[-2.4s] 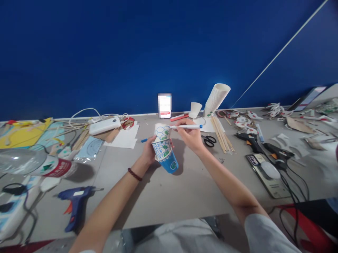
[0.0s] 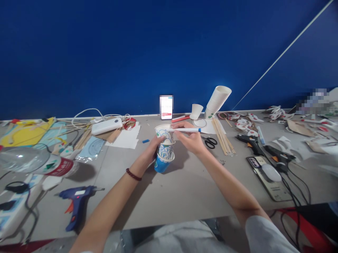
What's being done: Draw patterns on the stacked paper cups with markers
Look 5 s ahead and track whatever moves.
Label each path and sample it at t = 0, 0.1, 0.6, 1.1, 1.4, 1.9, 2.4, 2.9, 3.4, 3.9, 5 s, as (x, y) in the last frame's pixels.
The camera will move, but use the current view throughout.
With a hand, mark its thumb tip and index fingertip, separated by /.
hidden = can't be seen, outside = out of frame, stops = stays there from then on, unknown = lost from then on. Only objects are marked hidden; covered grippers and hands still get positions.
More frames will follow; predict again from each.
white marker with blue end: (185, 130) (185, 130) (185, 130) (186, 129) (187, 129) (187, 128) (189, 128) (190, 129) (191, 127) (190, 127) (183, 131)
right hand: (176, 131)/(174, 129) (176, 131)/(174, 129) (176, 131)/(174, 129) (177, 130)/(175, 128) (177, 129)/(175, 128) (178, 129)/(177, 127) (179, 129)/(178, 128) (179, 130)/(179, 130) (182, 125)/(182, 126) (180, 126)/(179, 126) (174, 132)/(172, 130)

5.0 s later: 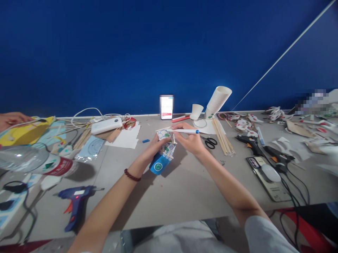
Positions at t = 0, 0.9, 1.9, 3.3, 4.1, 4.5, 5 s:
white marker with blue end: (184, 131) (185, 130) (188, 129) (188, 128) (187, 128) (189, 127) (190, 127)
left hand: (171, 137)/(168, 132) (172, 138)/(168, 132) (171, 139)/(169, 132) (169, 139)/(172, 137) stops
right hand: (175, 132)/(172, 130) (177, 130)/(175, 130) (179, 131)/(178, 130) (179, 129)/(178, 128) stops

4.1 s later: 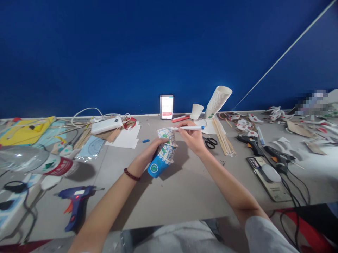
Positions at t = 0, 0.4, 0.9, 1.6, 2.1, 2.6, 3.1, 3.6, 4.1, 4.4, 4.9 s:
left hand: (169, 140)/(172, 137) (169, 140)/(173, 139) (169, 141)/(172, 137) (168, 138)/(172, 141) (165, 137)/(173, 139) (161, 136)/(173, 136) (162, 136)/(173, 136) (161, 137)/(173, 137) stops

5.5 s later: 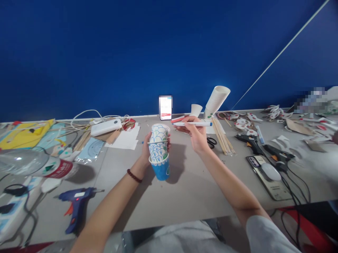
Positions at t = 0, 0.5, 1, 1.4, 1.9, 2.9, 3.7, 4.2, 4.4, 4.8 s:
white marker with blue end: (193, 124) (191, 125) (189, 127) (191, 128) (186, 130) (184, 131) (189, 129) stops
left hand: (153, 131)/(169, 135) (152, 134)/(168, 133) (156, 133)/(170, 134) (160, 132)/(158, 123) (165, 134)/(161, 127) (166, 134)/(162, 128) (165, 134)/(164, 129) (164, 133)/(167, 134) (168, 136)/(169, 135) (167, 136)/(169, 138)
right hand: (184, 121)/(183, 123) (182, 124)/(180, 122) (179, 127)/(176, 124) (180, 127)/(178, 125) (176, 130)/(174, 127) (175, 131)/(172, 128) (179, 129)/(176, 128) stops

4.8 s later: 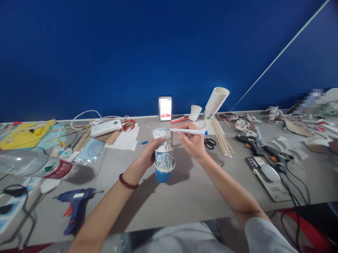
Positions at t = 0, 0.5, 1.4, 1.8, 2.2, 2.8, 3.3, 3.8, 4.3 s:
stack of blue-patterned paper cups: (164, 155) (165, 155) (167, 154) (167, 153) (168, 154) (168, 155) (170, 154) stops

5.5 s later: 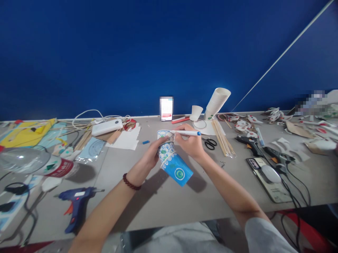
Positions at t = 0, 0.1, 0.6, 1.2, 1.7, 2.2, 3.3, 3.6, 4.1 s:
left hand: (169, 137)/(171, 139) (168, 137)/(171, 139) (165, 136)/(172, 139) (162, 135)/(172, 138) (164, 136)/(173, 139) (169, 137)/(173, 141) (165, 134)/(173, 139) (167, 136)/(173, 138) (170, 138)/(173, 141)

